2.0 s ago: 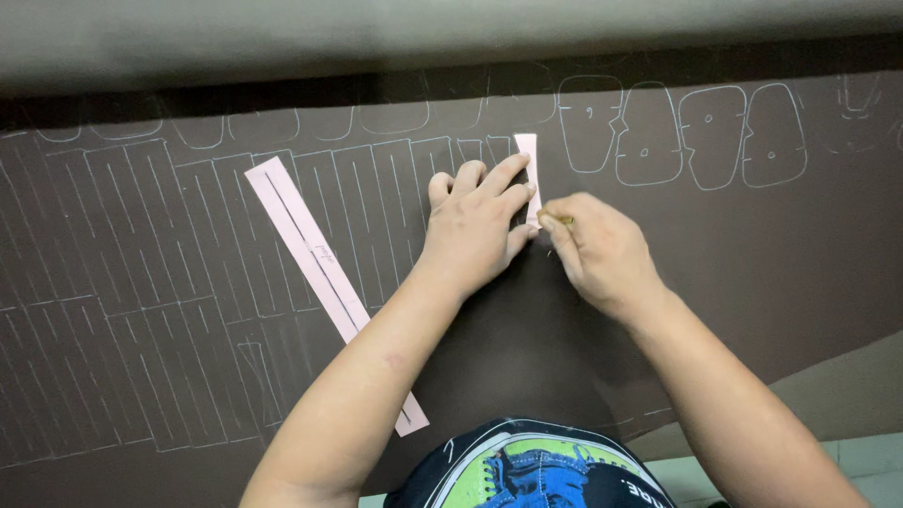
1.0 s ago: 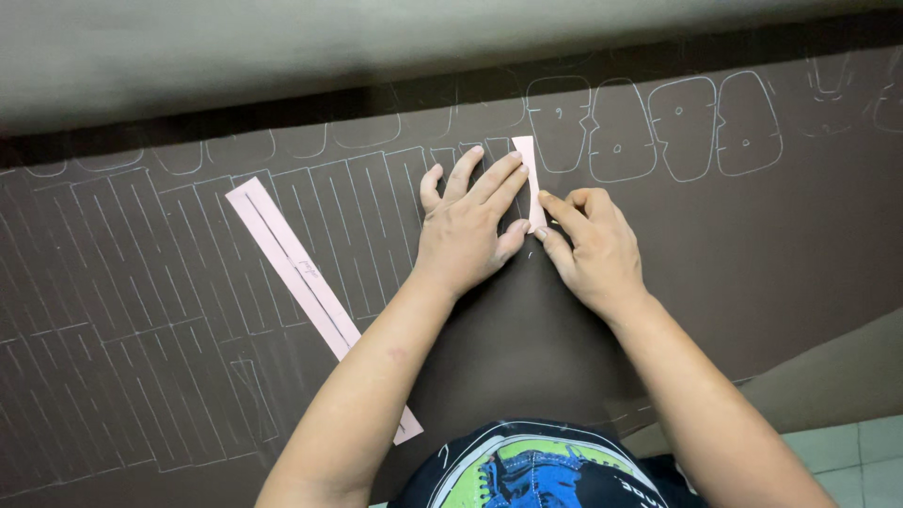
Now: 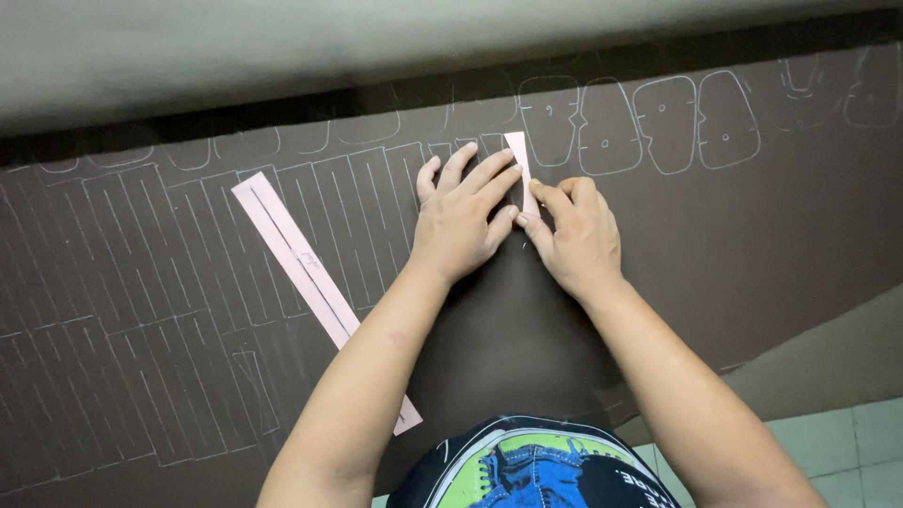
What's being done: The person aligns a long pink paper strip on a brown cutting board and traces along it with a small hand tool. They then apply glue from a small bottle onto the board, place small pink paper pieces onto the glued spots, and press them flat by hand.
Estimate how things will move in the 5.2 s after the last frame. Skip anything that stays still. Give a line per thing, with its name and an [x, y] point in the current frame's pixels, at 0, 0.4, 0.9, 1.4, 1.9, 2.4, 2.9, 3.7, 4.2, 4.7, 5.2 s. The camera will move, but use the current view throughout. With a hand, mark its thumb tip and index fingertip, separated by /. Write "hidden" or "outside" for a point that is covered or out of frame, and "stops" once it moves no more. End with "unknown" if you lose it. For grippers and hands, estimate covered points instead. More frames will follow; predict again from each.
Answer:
small pink hourglass-shaped paper template: [525, 178] [527, 177] [527, 179] [506, 260] [609, 281] [610, 287] [606, 289] [721, 301] [701, 285] [697, 276] [714, 277]
left hand: [507, 211]/[511, 168] [520, 217]/[521, 172] [489, 192]/[488, 146] [534, 379]/[542, 345] [538, 378]/[550, 321] [540, 371]/[549, 315] [544, 364]/[547, 301] [536, 352]/[532, 292] [576, 272]/[537, 223] [620, 318]/[598, 269] [623, 331]/[607, 286]
right hand: [518, 218]/[533, 182] [525, 224]/[536, 185] [518, 221]/[541, 190] [531, 279]/[523, 258] [605, 312]/[614, 305] [604, 316]/[616, 305] [599, 319]/[610, 308] [724, 329]/[731, 326] [709, 316]/[715, 313] [708, 308]/[716, 306] [718, 310]/[728, 306]

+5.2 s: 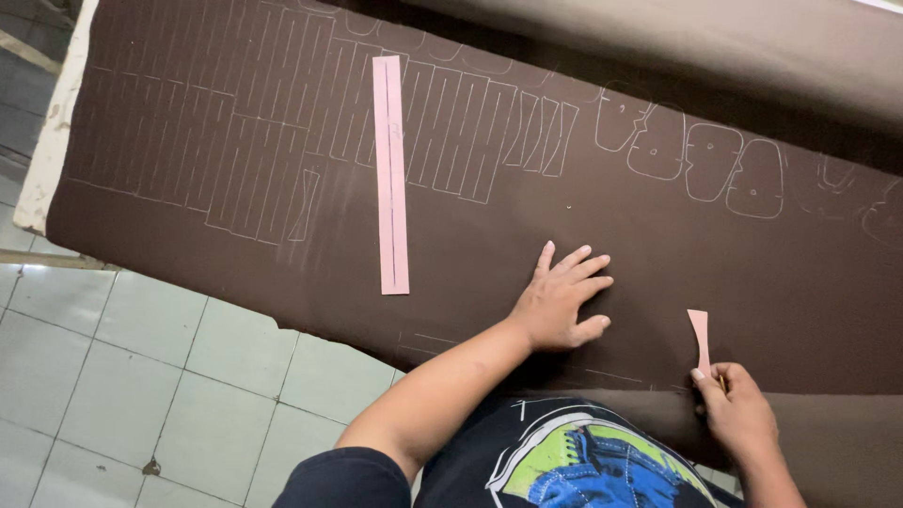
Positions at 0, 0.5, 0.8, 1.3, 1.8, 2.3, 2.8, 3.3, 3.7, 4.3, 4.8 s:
small pink hourglass-shaped paper template: [703, 343] [702, 341] [702, 339] [603, 313] [526, 277] [461, 243] [404, 185] stops
long pink paper strip: [391, 175] [389, 171] [422, 170] stops
white cloth: hidden hidden hidden hidden hidden hidden outside outside outside outside [64, 162]
left hand: [602, 322]/[606, 281] [408, 264]/[384, 233] [408, 265]/[400, 237] [425, 278]/[411, 244] [317, 237]/[309, 203] [293, 239]/[291, 207] [260, 292]/[260, 267] outside outside outside outside
right hand: [694, 370]/[706, 377] [693, 368]/[707, 373] [694, 366]/[709, 369] [606, 343]/[617, 339] [531, 304]/[551, 307] [473, 277]/[485, 275] [394, 233]/[395, 217] [235, 179]/[237, 168] [150, 159]/[157, 150] outside [138, 207]/[142, 197]

